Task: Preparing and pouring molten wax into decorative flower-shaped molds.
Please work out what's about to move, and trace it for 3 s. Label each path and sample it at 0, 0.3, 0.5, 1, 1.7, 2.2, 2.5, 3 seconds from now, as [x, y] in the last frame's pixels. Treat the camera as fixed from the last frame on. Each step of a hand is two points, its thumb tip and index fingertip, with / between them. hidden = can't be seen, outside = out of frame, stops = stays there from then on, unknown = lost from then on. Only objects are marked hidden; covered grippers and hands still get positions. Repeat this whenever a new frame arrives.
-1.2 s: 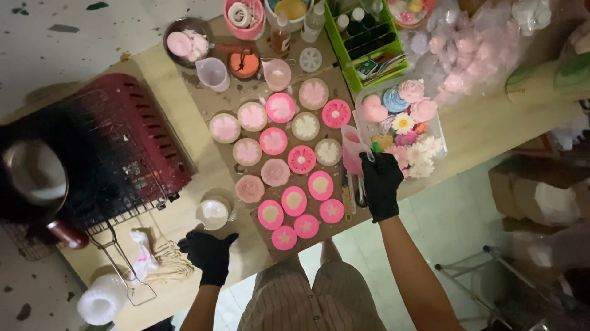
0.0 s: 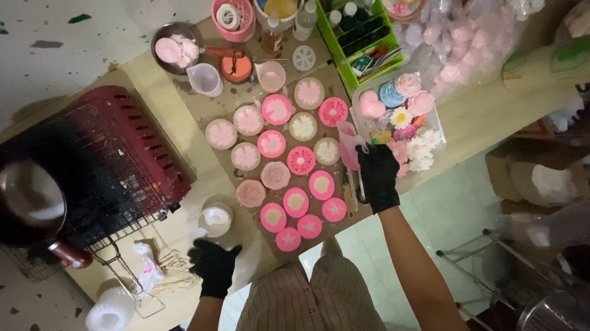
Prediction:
translucent measuring cup of pink wax: [350, 146] [350, 147] [354, 147] [356, 147] [357, 143] [351, 149] [343, 159] [343, 156]
left hand: [240, 245]/[192, 241] [265, 237]/[267, 224] [261, 191]/[262, 177] [251, 173]/[253, 160] [250, 192]/[254, 181] [246, 235]/[217, 229] [250, 218]/[199, 216] [253, 218]/[202, 216]
right hand: [359, 151]/[361, 148] [358, 152]/[363, 150] [363, 153]/[365, 149] [364, 150]/[371, 153] [367, 147]/[373, 146] [365, 151]/[370, 146] [355, 159]/[355, 153] [352, 157]/[358, 150]

